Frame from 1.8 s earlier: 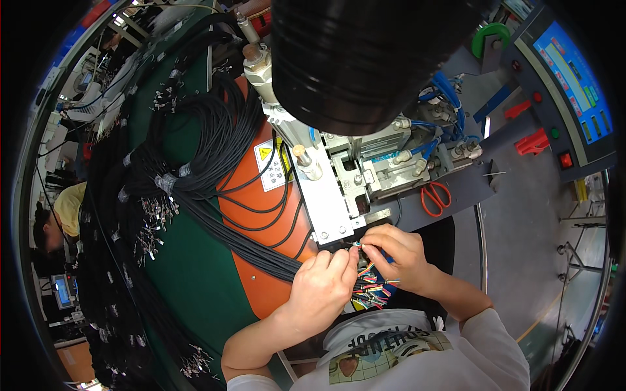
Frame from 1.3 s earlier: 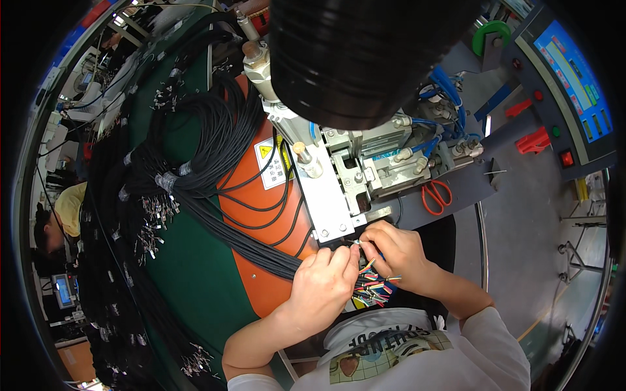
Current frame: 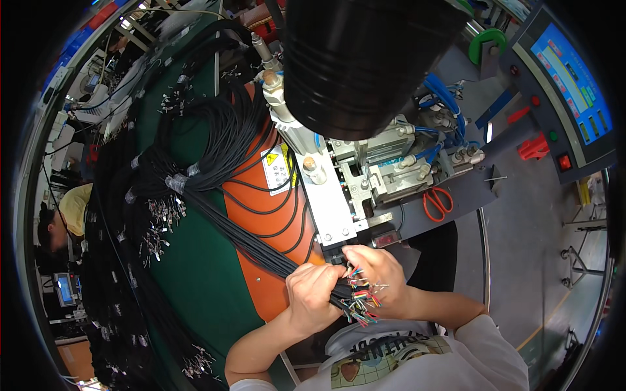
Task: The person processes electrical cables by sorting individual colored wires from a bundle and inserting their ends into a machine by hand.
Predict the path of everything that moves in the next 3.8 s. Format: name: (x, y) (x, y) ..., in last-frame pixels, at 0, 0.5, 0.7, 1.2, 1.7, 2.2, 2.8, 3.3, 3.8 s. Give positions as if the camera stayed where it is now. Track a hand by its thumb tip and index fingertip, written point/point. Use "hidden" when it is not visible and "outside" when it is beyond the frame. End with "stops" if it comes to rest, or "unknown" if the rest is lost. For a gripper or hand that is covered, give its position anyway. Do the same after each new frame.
left hand: (352, 285)/(344, 273) (349, 292)/(346, 275) (345, 294)/(345, 279) (345, 283)/(357, 252) (346, 280)/(359, 250) (350, 277)/(357, 253) (320, 277)/(326, 258) (353, 285)/(352, 276) (350, 284)/(345, 274)
right hand: (354, 276)/(345, 254) (363, 266)/(349, 258) (363, 266)/(351, 261) (368, 258)/(373, 253) (369, 259)/(370, 251) (368, 250)/(366, 241) (363, 271)/(358, 251) (358, 272)/(358, 256) (367, 263)/(356, 255)

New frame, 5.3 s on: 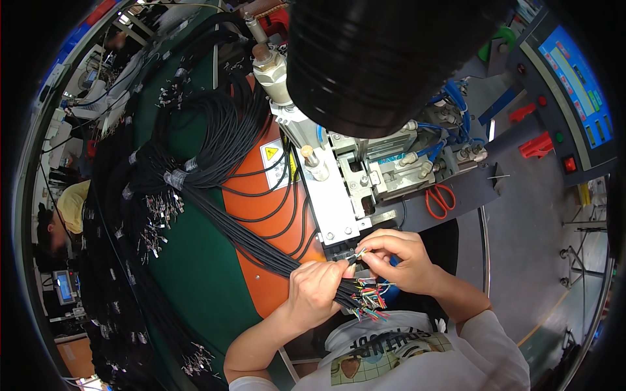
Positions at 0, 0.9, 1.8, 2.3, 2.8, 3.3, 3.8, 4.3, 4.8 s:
left hand: (350, 282)/(346, 271) (352, 282)/(346, 272) (354, 284)/(346, 272) (351, 282)/(345, 273) (354, 276)/(346, 272) (350, 277)/(348, 269) (346, 279)/(361, 252) stops
right hand: (366, 258)/(359, 250) (367, 259)/(359, 254) (366, 259)/(358, 253) (366, 259)/(359, 255) (361, 266)/(361, 261) (366, 258)/(368, 253) (371, 251)/(372, 247) stops

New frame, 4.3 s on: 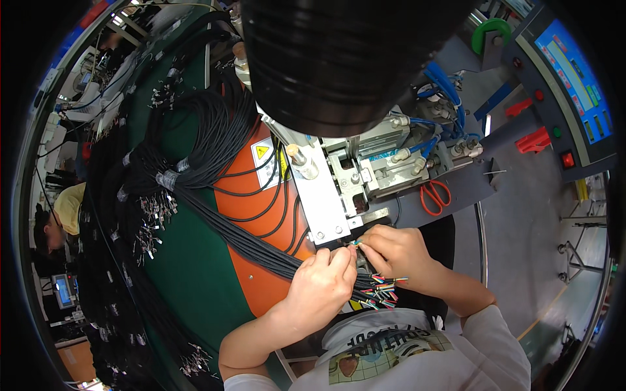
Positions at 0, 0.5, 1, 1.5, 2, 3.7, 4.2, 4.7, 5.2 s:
left hand: (341, 278)/(354, 247) (343, 271)/(350, 249) (343, 275)/(353, 246) (343, 276)/(353, 248) (324, 277)/(336, 251) (353, 287)/(346, 276) (347, 270)/(346, 259) (341, 275)/(348, 253) (343, 275)/(355, 247)
right hand: (366, 249)/(363, 239) (363, 248)/(364, 241) (364, 247)/(364, 239) (363, 242)/(364, 238) (360, 245)/(365, 242) (365, 264)/(355, 259) (364, 253)/(368, 251) (363, 255)/(369, 252) (365, 252)/(364, 243)

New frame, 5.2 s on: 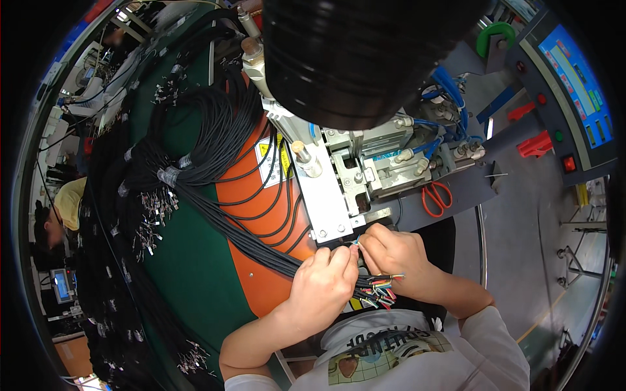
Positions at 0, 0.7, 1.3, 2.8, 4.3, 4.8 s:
left hand: (344, 275)/(356, 247) (346, 271)/(356, 244) (342, 276)/(356, 247) (344, 282)/(348, 257) (346, 273)/(342, 265) (341, 275)/(345, 246)
right hand: (366, 252)/(366, 244) (364, 248)/(363, 241) (364, 249)/(367, 242) (358, 266)/(349, 253) (361, 258)/(362, 250) (366, 251)/(367, 247)

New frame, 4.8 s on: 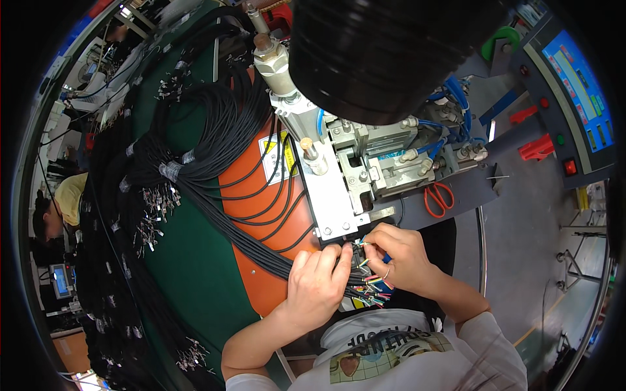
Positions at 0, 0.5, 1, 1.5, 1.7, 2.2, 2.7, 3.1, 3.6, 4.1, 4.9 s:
left hand: (343, 274)/(348, 244) (348, 274)/(360, 244) (345, 271)/(360, 242) (329, 278)/(332, 257) (339, 280)/(335, 271) (350, 281)/(350, 267) (353, 284)/(350, 271) (345, 294)/(345, 279) (344, 282)/(359, 250) (344, 274)/(358, 243) (340, 295)/(338, 270)
right hand: (368, 250)/(370, 246) (370, 250)/(367, 239) (367, 244)/(369, 238) (355, 267)/(347, 251) (354, 259)/(346, 257) (367, 264)/(360, 244) (369, 252)/(354, 257) (359, 265)/(354, 257) (366, 250)/(371, 247) (370, 244)/(370, 238) (366, 274)/(353, 262)

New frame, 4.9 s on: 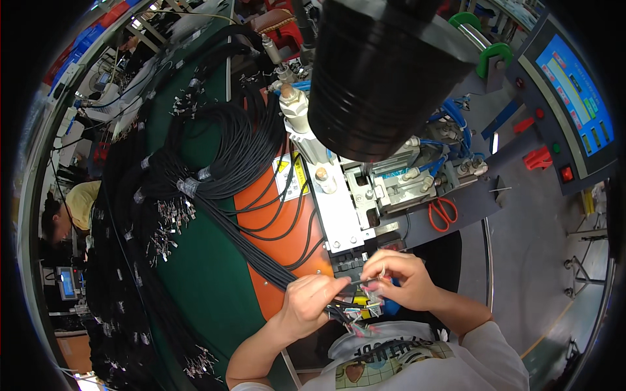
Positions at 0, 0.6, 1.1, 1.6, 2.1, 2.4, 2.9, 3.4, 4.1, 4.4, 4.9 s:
bundle of black cables with colored wire ends: (269, 269) (275, 269) (280, 266) (280, 266) (280, 264) (278, 271) (281, 273) (274, 268) (270, 267) (273, 267) (278, 270)
left hand: (347, 306)/(345, 282) (352, 288)/(350, 271) (357, 287)/(357, 272) (360, 283)/(357, 273) (355, 299)/(357, 282) (351, 286)/(358, 260) (352, 290)/(364, 260) (344, 286)/(353, 261) (349, 290)/(343, 278) (339, 311)/(349, 287) (356, 290)/(352, 280)
right hand: (372, 286)/(359, 274) (371, 268)/(362, 260) (364, 277)/(359, 264) (374, 268)/(362, 261) (375, 276)/(365, 270) (376, 264)/(378, 261) (373, 265)/(372, 256) (373, 258)/(375, 253) (378, 267)/(359, 260) (372, 286)/(364, 282) (371, 276)/(361, 262)

